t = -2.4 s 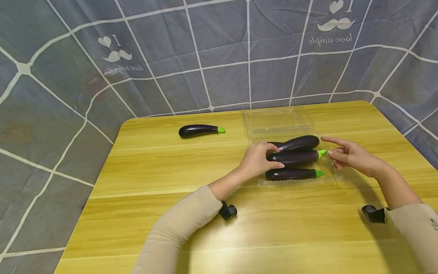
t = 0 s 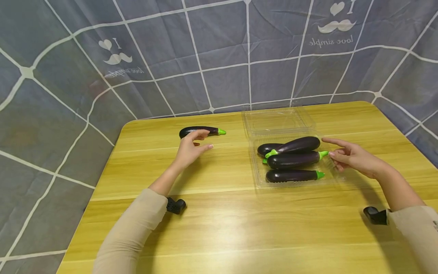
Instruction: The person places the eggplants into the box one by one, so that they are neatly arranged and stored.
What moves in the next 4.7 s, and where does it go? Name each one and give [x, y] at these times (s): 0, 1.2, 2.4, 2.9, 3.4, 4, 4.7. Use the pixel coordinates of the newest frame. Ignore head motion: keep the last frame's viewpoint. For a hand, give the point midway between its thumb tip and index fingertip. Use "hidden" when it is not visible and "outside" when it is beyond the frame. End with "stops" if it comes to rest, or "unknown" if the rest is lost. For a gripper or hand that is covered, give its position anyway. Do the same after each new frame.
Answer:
dark purple eggplant with green stem: [203, 130] [203, 130] [202, 132] [205, 131] [210, 127] [220, 128] [241, 141]
left hand: [209, 139] [184, 132] [186, 132] [189, 132] [194, 130] [201, 130] [220, 141]

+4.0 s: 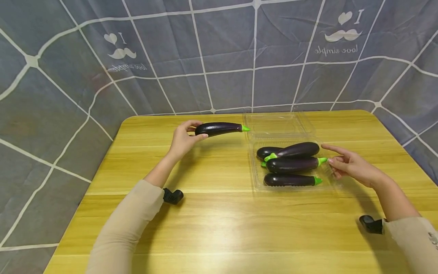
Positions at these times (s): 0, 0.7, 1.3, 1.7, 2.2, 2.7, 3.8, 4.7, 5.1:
dark purple eggplant with green stem: [221, 129] [241, 143] [254, 155] [265, 163] [275, 171] [282, 174] [289, 177] stops
left hand: [202, 130] [221, 142] [234, 153] [243, 161] [256, 169] [264, 172] [274, 178] stops

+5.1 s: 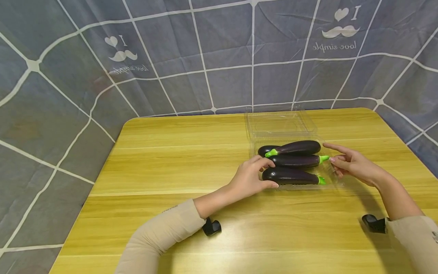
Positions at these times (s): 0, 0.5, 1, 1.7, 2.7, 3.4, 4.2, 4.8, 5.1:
left hand: [275, 178] [274, 176] [270, 164] [252, 139] [249, 138] [247, 135] [246, 132] [249, 135] [249, 137]

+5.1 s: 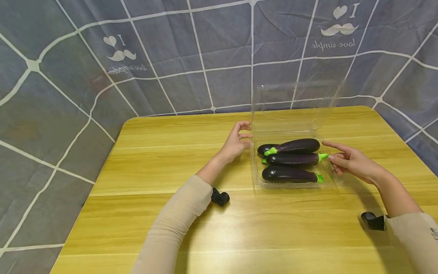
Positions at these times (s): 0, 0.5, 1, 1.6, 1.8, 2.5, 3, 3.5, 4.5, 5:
clear plastic box with hinged lid: [292, 143] [294, 146] [295, 150] [296, 155] [296, 157] stops
left hand: [249, 134] [250, 136] [249, 138] [250, 142] [250, 143] [249, 145] [249, 146] [249, 146] [255, 168] [256, 171]
right hand: [324, 150] [323, 149] [323, 149] [324, 159] [322, 150] [331, 148] [338, 153] [341, 162] stops

